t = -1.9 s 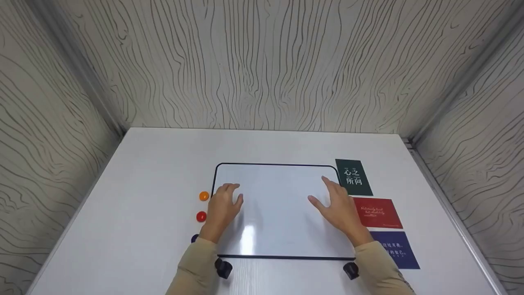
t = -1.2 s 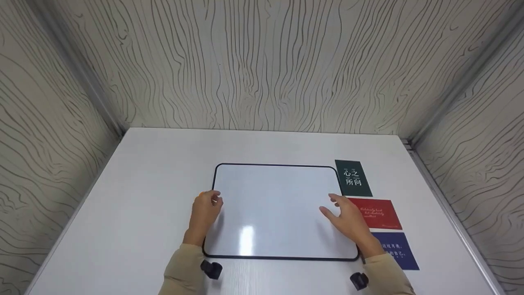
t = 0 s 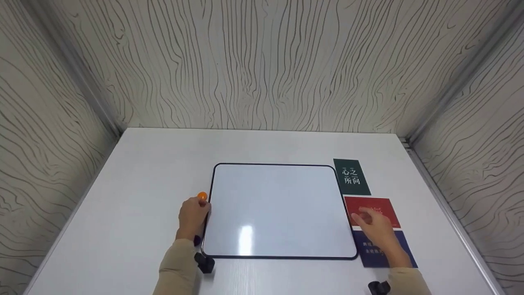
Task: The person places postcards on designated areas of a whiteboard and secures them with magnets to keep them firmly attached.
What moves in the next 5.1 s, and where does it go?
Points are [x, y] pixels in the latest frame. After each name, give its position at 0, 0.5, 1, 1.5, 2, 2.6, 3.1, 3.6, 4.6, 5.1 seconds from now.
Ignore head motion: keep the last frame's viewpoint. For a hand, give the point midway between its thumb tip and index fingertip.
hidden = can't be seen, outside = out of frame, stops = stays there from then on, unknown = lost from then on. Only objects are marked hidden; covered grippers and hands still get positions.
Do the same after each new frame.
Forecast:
right hand: [362, 220] [373, 221] [387, 226] [401, 236] [407, 245] [406, 255] [409, 253] [405, 255] [418, 251] [420, 252]

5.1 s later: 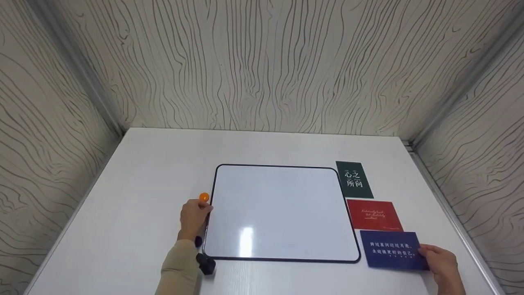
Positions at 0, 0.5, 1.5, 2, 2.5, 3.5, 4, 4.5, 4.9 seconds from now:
blue postcard: [395, 249] [389, 246] [368, 240] [357, 237] [346, 232] [319, 230] [310, 223] [303, 218] [298, 213]

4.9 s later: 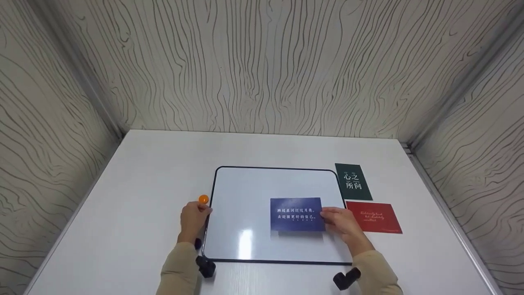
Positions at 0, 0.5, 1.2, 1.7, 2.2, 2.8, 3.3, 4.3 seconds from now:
blue postcard: [297, 215] [290, 211] [282, 207] stops
right hand: [327, 219] [319, 216] [312, 211] stops

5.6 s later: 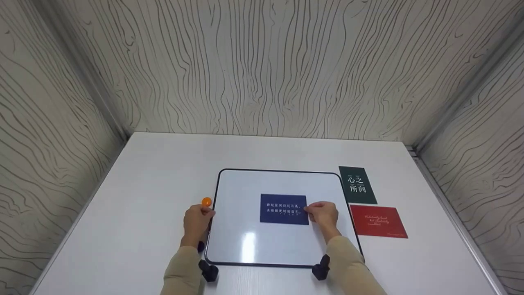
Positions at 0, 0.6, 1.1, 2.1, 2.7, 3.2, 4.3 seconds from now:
left hand: [220, 219] [220, 219] [220, 219] [220, 219] [217, 222] [217, 226] [214, 230]
right hand: [314, 215] [319, 216] [325, 221] [351, 230] [368, 240] [366, 242] [359, 239]

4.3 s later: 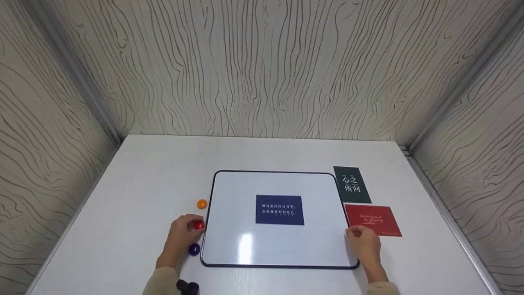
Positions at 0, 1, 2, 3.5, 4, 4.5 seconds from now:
red round magnet: [199, 225] [205, 220] [230, 208] [267, 204] [269, 203] [272, 200]
left hand: [210, 232] [215, 226] [241, 215] [277, 211] [279, 210] [282, 207]
right hand: [354, 238] [306, 237] [299, 234] stops

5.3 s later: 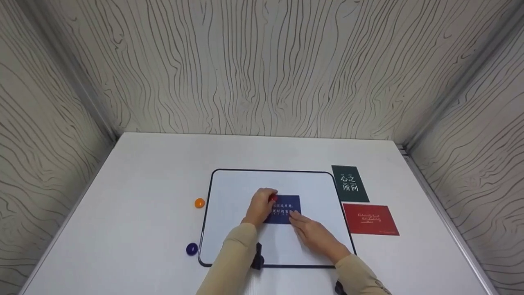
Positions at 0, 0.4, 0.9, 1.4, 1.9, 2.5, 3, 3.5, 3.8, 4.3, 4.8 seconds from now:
left hand: [282, 202] [283, 201] [283, 201] [282, 201] [281, 200] [282, 198] [282, 198] [274, 202] [269, 208] [249, 215] [232, 216]

